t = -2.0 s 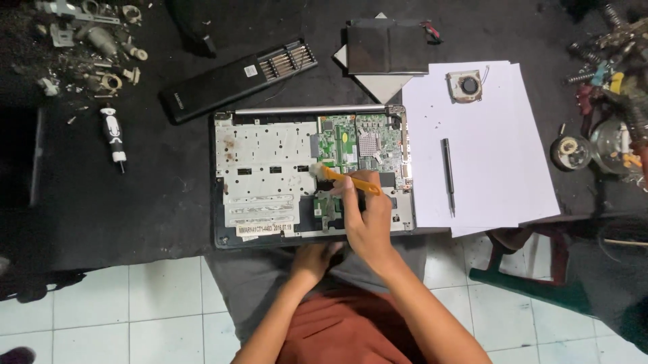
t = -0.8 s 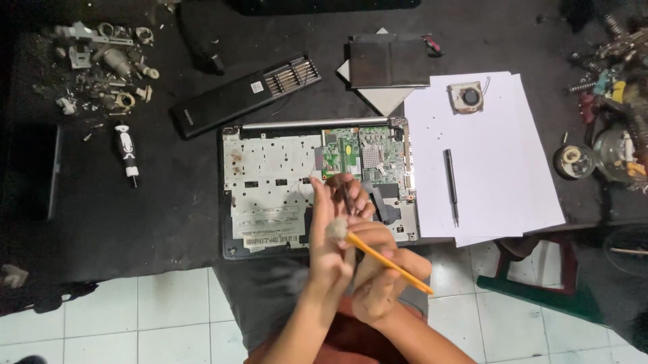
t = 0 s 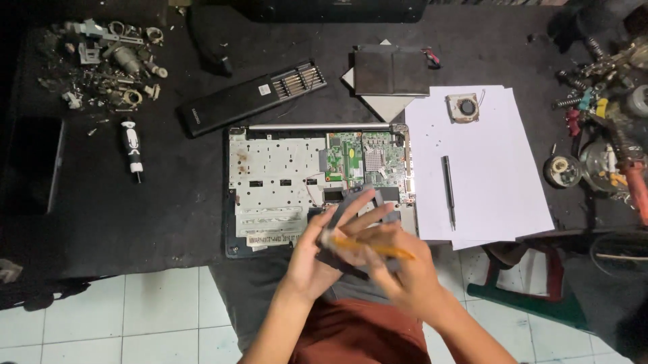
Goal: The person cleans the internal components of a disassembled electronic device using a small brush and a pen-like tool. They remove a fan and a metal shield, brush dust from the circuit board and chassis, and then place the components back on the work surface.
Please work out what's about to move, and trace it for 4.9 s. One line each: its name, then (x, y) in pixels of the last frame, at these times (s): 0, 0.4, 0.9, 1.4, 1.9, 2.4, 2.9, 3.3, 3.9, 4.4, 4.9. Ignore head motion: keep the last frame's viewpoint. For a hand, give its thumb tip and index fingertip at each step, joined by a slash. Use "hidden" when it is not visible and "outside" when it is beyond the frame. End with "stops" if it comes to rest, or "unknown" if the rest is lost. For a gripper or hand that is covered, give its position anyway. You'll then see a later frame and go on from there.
small orange-handled brush: (364, 246) (363, 215) (354, 230) (357, 259) (367, 257) (375, 242) (378, 214) (374, 203) (363, 239) (365, 228) (443, 235)
black L-shaped speaker with red wire: (334, 231) (319, 233) (313, 233) (307, 216) (314, 212) (335, 185) (345, 207) (349, 204) (308, 212) (314, 214) (265, 184)
left hand: (331, 207)/(377, 191) (283, 196)/(368, 193) (284, 197)/(369, 192) (305, 185)/(342, 181) (305, 181)/(333, 193) (309, 179)/(333, 167) (321, 189)/(357, 172) (314, 203)/(359, 170) (305, 194)/(322, 156) (320, 213)/(357, 182) (269, 172)/(274, 187)
right hand: (369, 253)/(366, 248) (363, 219)/(363, 220) (343, 227)/(352, 240) (358, 260)/(356, 258) (363, 253)/(359, 256) (371, 241)/(373, 233) (372, 206)/(364, 201) (371, 201)/(370, 202) (362, 237)/(357, 243) (363, 224)/(362, 235) (447, 228)/(446, 239)

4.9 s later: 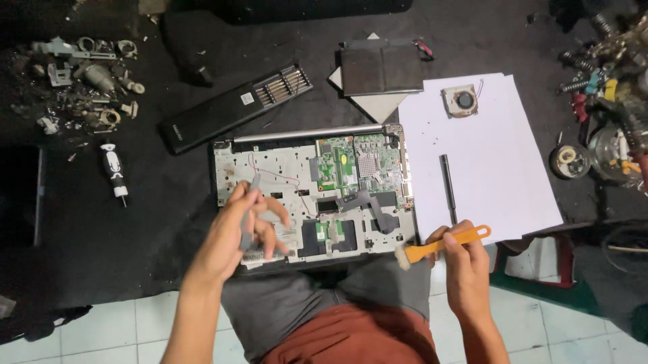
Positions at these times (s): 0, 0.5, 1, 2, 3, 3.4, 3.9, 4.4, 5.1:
small orange-handled brush: (443, 244) (437, 241) (387, 199) (386, 206) (398, 175) (499, 190) (443, 208) (409, 249) (371, 243)
black L-shaped speaker with red wire: (249, 210) (270, 174) (259, 184) stops
black L-shaped speaker with red wire: (368, 202) (368, 202) (353, 205) (355, 189) (362, 208) (365, 208) (382, 200) (329, 237) (325, 229)
left hand: (255, 192)/(262, 207) (292, 180)/(279, 156) (348, 217)/(342, 207) (348, 211)/(342, 207) (346, 211)/(337, 210) (345, 210)/(343, 210) (324, 208)/(316, 194) (339, 242)/(327, 252) (311, 237)/(320, 235)
right hand: (448, 236)/(447, 247) (441, 236)/(437, 247) (384, 200)/(384, 202) (386, 203)/(382, 200) (400, 179)/(398, 181) (497, 185)/(484, 195) (424, 197)/(427, 210) (411, 253)/(379, 238) (365, 242)/(359, 239)

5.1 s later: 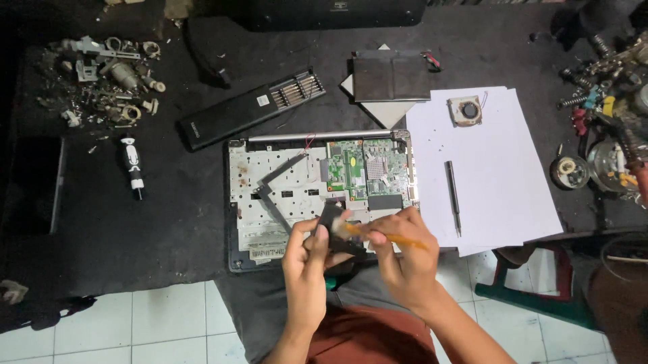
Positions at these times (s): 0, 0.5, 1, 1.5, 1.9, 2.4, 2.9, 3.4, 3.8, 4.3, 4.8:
small orange-handled brush: (381, 236) (387, 252) (408, 239) (420, 304) (419, 291) (417, 292) (417, 291) (419, 290) (415, 285) (413, 285) (411, 281)
black L-shaped speaker with red wire: (270, 187) (270, 187) (270, 187) (276, 193) (266, 193) (274, 182) (381, 76) stops
black L-shaped speaker with red wire: (334, 224) (329, 222) (307, 213) (274, 185) (268, 181) (278, 170) (389, 58) (393, 81) stops
left hand: (321, 230)/(329, 230) (322, 225)/(327, 230) (304, 210)/(309, 215) (283, 190)/(280, 179) (272, 185)/(272, 175) (289, 170)/(288, 148) (401, 50)/(396, 42) (377, 93)/(380, 84) (296, 223)/(297, 206) (294, 221)/(301, 224) (283, 213)/(295, 222)
right hand: (375, 234)/(369, 232) (380, 253)/(367, 249) (403, 234)/(394, 239) (412, 283)/(413, 307) (417, 272)/(413, 294) (415, 272)/(409, 294) (416, 271)/(408, 294) (418, 270)/(412, 296) (417, 265)/(406, 294) (414, 265)/(401, 286) (411, 262)/(399, 281)

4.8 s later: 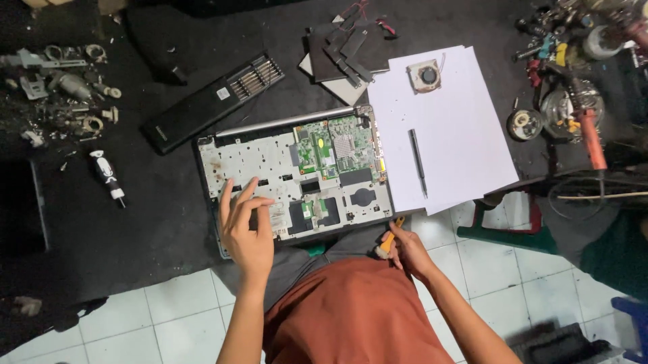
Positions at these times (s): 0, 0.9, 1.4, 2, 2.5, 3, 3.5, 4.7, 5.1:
small orange-handled brush: (390, 239) (286, 167) (222, 141) (185, 163) (253, 124) (221, 136) (323, 103) (230, 271) (246, 262)
left hand: (261, 200)/(273, 206) (240, 223)/(249, 219) (243, 272)/(227, 263) (243, 270)/(224, 261) (245, 269)/(227, 264) (244, 272)/(225, 266) (246, 268)/(228, 267) (243, 274)/(221, 264) (243, 273)/(222, 265)
right hand: (389, 222)/(380, 240) (272, 173)/(279, 173) (251, 142)/(229, 151) (175, 170)/(181, 166) (245, 134)/(257, 133) (230, 140)/(231, 136) (320, 113)/(320, 115) (243, 252)/(227, 267) (268, 251)/(248, 261)

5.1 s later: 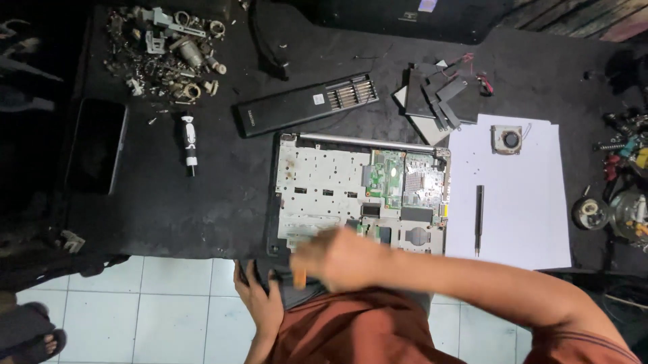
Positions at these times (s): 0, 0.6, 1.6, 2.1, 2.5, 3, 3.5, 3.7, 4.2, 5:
small orange-handled brush: (301, 268) (335, 259) (395, 226) (396, 295) (441, 276) (474, 259) (418, 289) (473, 274) (428, 262) (360, 273)
right hand: (323, 263)/(304, 269) (347, 257)/(326, 263) (402, 218)/(395, 220) (395, 297)/(395, 298) (447, 279)/(435, 285) (479, 254)/(465, 255) (411, 286)/(413, 287) (470, 265)/(466, 264) (425, 255)/(426, 277) (352, 270)/(358, 271)

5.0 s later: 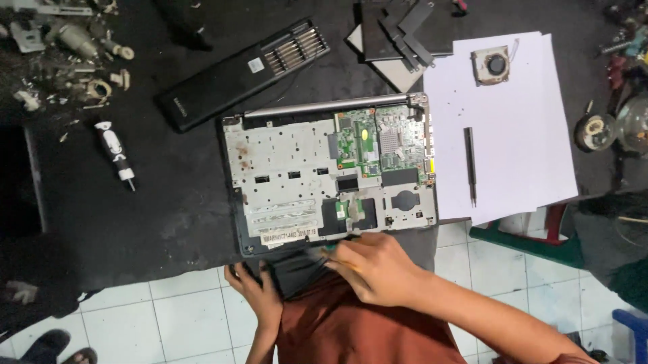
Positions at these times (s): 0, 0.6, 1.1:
small orange-handled brush: (342, 263) (310, 192) (500, 193)
right hand: (332, 262)/(339, 262) (321, 195)/(310, 194) (501, 195)/(481, 220)

